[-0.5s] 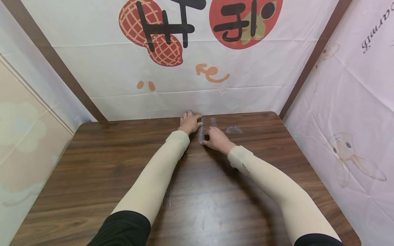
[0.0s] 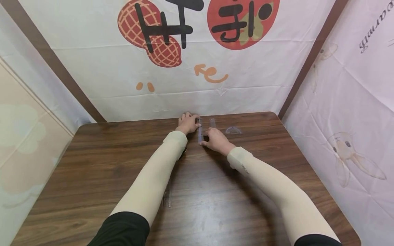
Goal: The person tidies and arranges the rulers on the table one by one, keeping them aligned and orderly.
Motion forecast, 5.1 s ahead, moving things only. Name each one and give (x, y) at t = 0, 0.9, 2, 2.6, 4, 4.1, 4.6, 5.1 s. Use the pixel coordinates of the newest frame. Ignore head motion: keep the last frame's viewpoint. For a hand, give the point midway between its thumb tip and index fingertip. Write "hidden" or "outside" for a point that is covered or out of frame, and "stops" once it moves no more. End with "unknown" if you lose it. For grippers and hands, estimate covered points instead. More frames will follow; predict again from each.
blue-tinted clear ruler: (200, 131) (199, 130) (198, 132) (195, 133) (186, 146) (186, 147) (184, 155) (182, 162)
left hand: (192, 121) (187, 120) (185, 122) (183, 124) (174, 135) (173, 136) (172, 142) (171, 148)
right hand: (193, 139) (194, 138) (192, 141) (190, 143) (181, 157) (180, 158) (179, 166) (177, 172)

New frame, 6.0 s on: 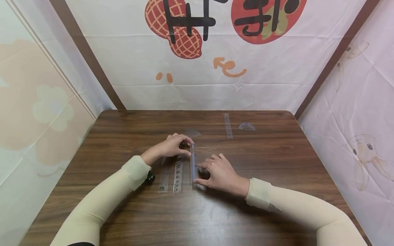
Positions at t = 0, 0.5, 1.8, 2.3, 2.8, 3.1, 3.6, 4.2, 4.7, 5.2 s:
left hand: (185, 150) (184, 151) (183, 154) (183, 153) (183, 153) (184, 152) (191, 145) (202, 136) (207, 130) (213, 127)
right hand: (188, 175) (187, 177) (186, 181) (187, 181) (187, 181) (187, 179) (194, 172) (206, 154) (215, 143) (222, 137)

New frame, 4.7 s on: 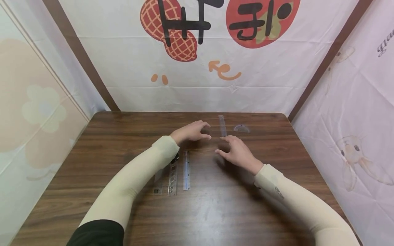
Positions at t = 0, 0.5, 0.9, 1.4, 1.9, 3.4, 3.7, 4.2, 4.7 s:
left hand: (203, 132) (208, 128) (210, 126) unknown
right hand: (211, 145) (217, 139) stops

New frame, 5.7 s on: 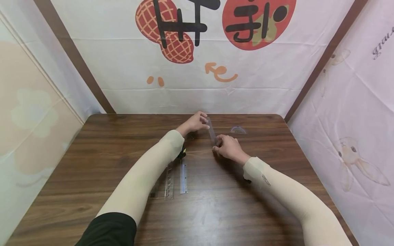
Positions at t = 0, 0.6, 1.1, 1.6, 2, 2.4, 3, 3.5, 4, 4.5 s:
clear plastic ruler: (212, 132) (206, 133) (204, 139) (201, 143) (200, 146) (198, 152) (197, 159) (198, 163) (197, 168) (197, 172)
left hand: (200, 122) (194, 123) (191, 127) (188, 132) (187, 136) (185, 140) (185, 146) (186, 150) (186, 153) (186, 157)
right hand: (206, 143) (202, 146) (200, 151) (199, 156) (197, 160) (195, 164) (194, 172) (194, 176) (193, 179) (191, 182)

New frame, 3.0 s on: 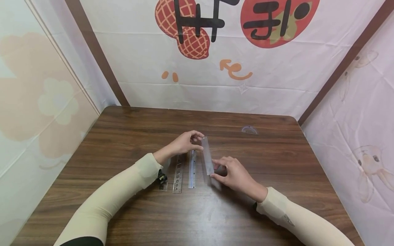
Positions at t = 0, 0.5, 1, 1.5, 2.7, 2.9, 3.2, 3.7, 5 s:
clear plastic ruler: (207, 156) (208, 160) (207, 164) (206, 168) stops
left hand: (196, 142) (197, 146) (196, 149) (196, 153) (196, 155) (196, 155) (196, 155) (196, 155) (182, 133)
right hand: (203, 168) (203, 172) (202, 175) (200, 178) (200, 182) (200, 182) (200, 183) (200, 183) (201, 145)

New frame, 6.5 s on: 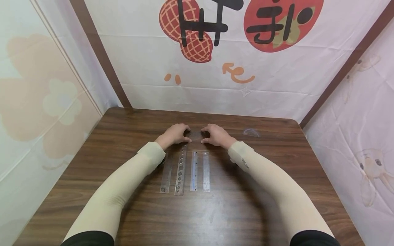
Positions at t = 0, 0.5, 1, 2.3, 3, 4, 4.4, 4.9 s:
clear semicircular protractor: (196, 135) (196, 135) (196, 135) (195, 135) (196, 135) (205, 139) (209, 143) (215, 150)
right hand: (193, 136) (193, 137) (193, 136) (192, 137) (194, 137) (204, 142) (209, 145) (214, 152)

